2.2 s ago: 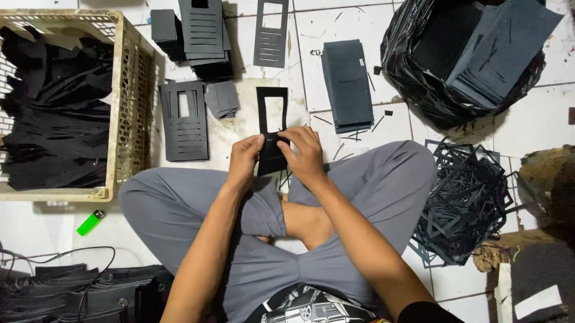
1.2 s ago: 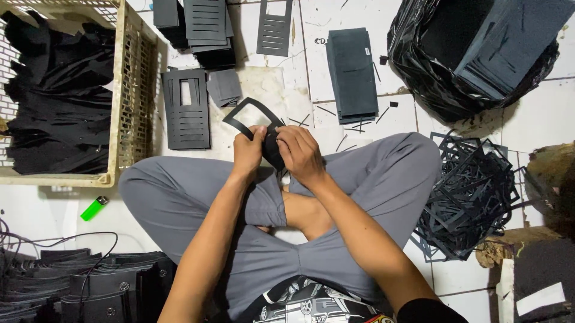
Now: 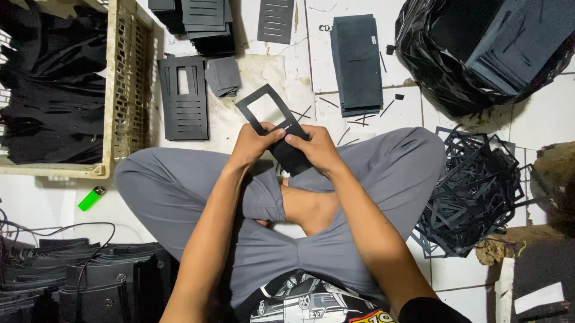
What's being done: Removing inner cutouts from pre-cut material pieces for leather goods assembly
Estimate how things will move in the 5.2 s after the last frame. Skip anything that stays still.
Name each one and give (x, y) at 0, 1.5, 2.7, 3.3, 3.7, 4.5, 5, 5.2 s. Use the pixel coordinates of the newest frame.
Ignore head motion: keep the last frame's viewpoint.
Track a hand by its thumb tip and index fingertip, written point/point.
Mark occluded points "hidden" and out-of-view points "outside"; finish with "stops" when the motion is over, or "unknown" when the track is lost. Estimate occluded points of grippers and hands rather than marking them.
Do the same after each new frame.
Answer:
black slotted wallet panel with window: (281, 127) (283, 135) (284, 124) (288, 117) (288, 125) (289, 118) (282, 123) (280, 122)
left hand: (283, 134)/(280, 134) (281, 132)/(279, 137) (277, 119)/(279, 130) (284, 134)/(284, 131) (286, 136)/(285, 135) (282, 123)/(278, 131) stops
right hand: (286, 140)/(287, 142) (282, 147)/(286, 149) (287, 133)/(293, 116) (288, 127)/(290, 129) (315, 113)/(312, 115) (288, 129)/(293, 132) (283, 134)/(288, 138) (283, 137)/(287, 139)

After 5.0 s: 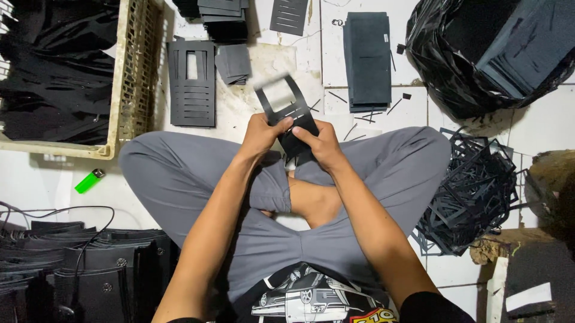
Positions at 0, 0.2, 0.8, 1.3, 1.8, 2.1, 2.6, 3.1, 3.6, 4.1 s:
black slotted wallet panel with window: (290, 117) (289, 116) (287, 108) (288, 116) (285, 112) (296, 109) (293, 112) (294, 114) (294, 113) (302, 106)
left hand: (292, 120)/(286, 126) (292, 120)/(288, 127) (293, 118)/(287, 123) (293, 122)/(288, 124) (286, 112)/(286, 117) (289, 117)/(293, 121) (296, 125)/(292, 125) (292, 128)/(289, 129) (289, 125)/(287, 124) (287, 116)/(289, 114)
right hand: (291, 129)/(296, 133) (291, 131)/(295, 133) (299, 123)/(299, 124) (294, 127)/(292, 125) (297, 125)/(294, 123) (304, 119)/(313, 106) (297, 121)/(298, 120) (297, 125)/(297, 125) (321, 110)/(318, 111) (304, 120)/(305, 119)

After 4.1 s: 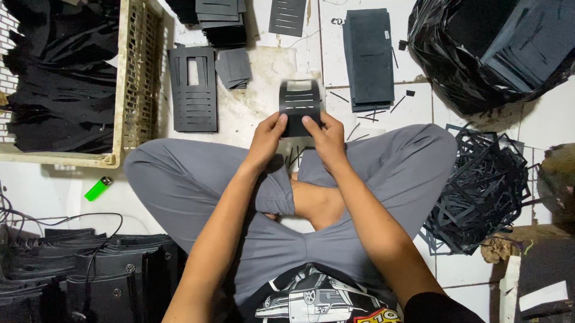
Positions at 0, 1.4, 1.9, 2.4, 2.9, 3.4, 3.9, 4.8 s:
black slotted wallet panel with window: (299, 106) (294, 121) (293, 122) (295, 128) (293, 121) (293, 116) (300, 106) (295, 115)
left hand: (285, 117)/(288, 114) (286, 123)/(291, 126) (286, 124)/(288, 129) (290, 129)/(291, 132) (286, 116)/(288, 119) (289, 115)/(288, 117) (278, 126)/(283, 127) (290, 122)/(287, 122)
right hand: (302, 120)/(303, 119) (294, 125)/(293, 130) (289, 131)/(289, 135) (292, 139)/(292, 139) (290, 130)/(289, 129) (302, 120)/(296, 119) (306, 120)/(307, 111) (291, 125)/(296, 132)

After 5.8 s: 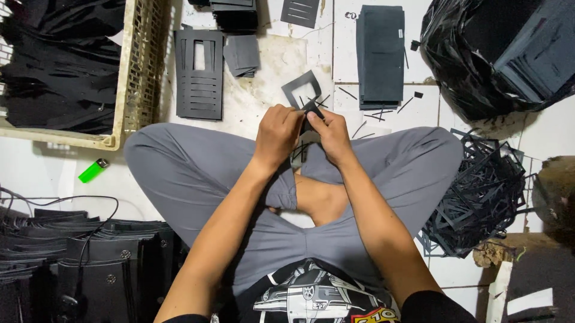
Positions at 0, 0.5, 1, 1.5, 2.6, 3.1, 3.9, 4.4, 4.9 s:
black slotted wallet panel with window: (308, 105) (311, 93) (306, 97) (304, 107) (306, 112) (307, 103) (303, 101) (297, 88) (203, 69)
left hand: (305, 112)/(301, 114) (284, 112)/(283, 116) (303, 115)/(301, 110) (298, 113)/(300, 119) (300, 116)/(302, 123) (306, 113)/(308, 110) (287, 106)/(292, 98) (275, 104)/(277, 95) (171, 81)/(166, 73)
right hand: (311, 115)/(306, 122) (323, 104)/(320, 102) (307, 117)/(313, 108) (304, 121)/(303, 121) (301, 127)/(300, 125) (309, 117)/(306, 118) (304, 133)/(303, 131) (310, 111)/(313, 93) (220, 88)/(225, 72)

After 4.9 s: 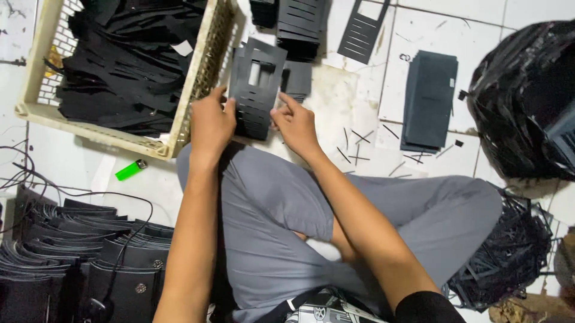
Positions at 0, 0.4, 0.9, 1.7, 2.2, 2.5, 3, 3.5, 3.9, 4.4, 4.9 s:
black slotted wallet panel with window: (429, 99) (429, 99) (429, 99) (439, 104) (407, 143) (357, 145) (337, 153) (351, 146) (350, 148) (353, 160) (349, 168)
small dark rectangular cutout: hidden hidden hidden hidden hidden (372, 159) (385, 149) (312, 93) (300, 81) stops
left hand: (231, 101)/(227, 91) (259, 113)/(258, 105) (394, 142)/(400, 136) (407, 144)/(423, 125) (411, 139)/(420, 139) (364, 136)/(368, 142) (337, 141)/(334, 145) (335, 135)/(330, 131) (337, 130)/(339, 128) (374, 147)/(366, 145) (359, 153)/(357, 157)
right hand: (274, 113)/(280, 97) (328, 142)/(324, 134) (450, 145)/(458, 135) (449, 137)/(456, 125) (447, 163)/(436, 145) (408, 163)/(409, 148) (398, 151)/(404, 148) (321, 102)/(318, 93) (360, 119)/(363, 105) (375, 150)/(370, 146) (395, 139)/(382, 150)

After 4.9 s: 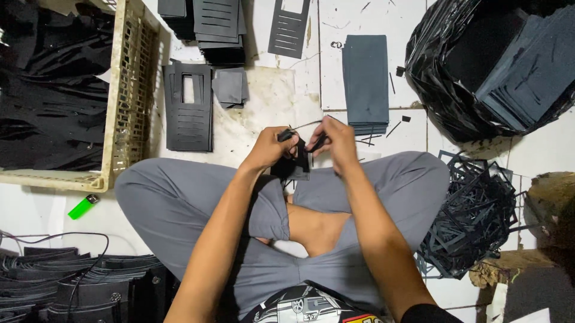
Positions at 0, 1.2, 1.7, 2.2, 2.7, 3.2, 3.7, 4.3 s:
black slotted wallet panel with window: (295, 156) (289, 156) (308, 147) (280, 127) (241, 112) (291, 131) (291, 140) (283, 140)
thin black border offcut strip: (309, 124) (288, 126) (306, 101) (318, 119) (302, 145) (315, 150) stops
left hand: (298, 139)/(297, 143) (253, 104)/(279, 117) (310, 148)/(309, 132) (267, 110)/(269, 120) (215, 102)/(226, 109) (278, 122)/(286, 128) (289, 130)/(290, 131) (289, 127)/(286, 128)
right hand: (327, 118)/(318, 132) (296, 144)/(299, 152) (336, 114)/(328, 120) (297, 153)/(304, 164) (298, 177)/(304, 182) (307, 134)/(303, 132) (302, 135)/(300, 136) (290, 148)/(289, 144)

